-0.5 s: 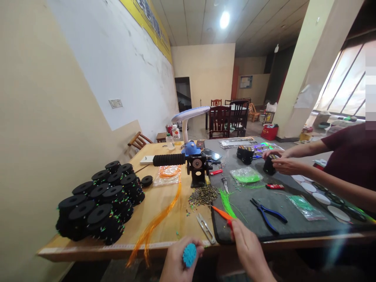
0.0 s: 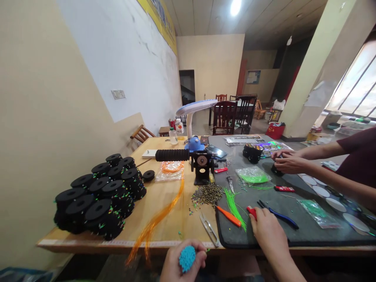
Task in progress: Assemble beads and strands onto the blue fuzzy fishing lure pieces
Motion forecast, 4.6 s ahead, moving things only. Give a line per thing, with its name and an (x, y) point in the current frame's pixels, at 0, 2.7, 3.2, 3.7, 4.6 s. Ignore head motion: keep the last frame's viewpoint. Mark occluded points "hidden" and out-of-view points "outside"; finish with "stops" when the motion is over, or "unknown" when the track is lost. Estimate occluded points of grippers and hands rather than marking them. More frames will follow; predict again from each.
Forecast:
blue fuzzy lure bundle: (187, 259) hidden hidden (182, 270) (155, 256)
red lighter: (253, 214) (258, 222) stops

